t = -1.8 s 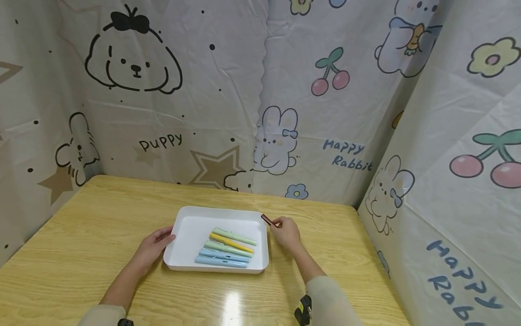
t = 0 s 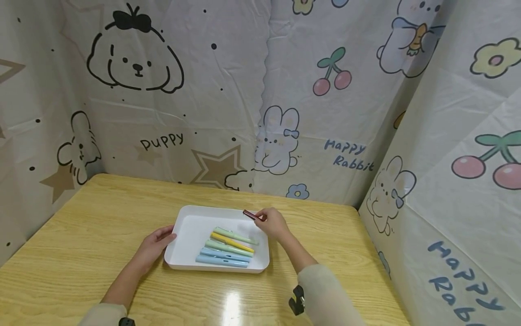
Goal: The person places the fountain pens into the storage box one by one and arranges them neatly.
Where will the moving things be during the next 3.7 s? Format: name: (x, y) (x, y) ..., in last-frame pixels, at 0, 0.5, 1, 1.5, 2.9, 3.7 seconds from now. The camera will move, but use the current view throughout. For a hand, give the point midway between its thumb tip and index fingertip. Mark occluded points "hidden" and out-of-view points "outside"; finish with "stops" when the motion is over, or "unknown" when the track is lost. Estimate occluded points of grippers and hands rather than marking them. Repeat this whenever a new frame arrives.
dark red fountain pen: (253, 216) (247, 215) (242, 215) (236, 216) (229, 223) (229, 225)
right hand: (255, 218) (250, 217) (245, 217) (240, 217) (232, 223) (232, 224)

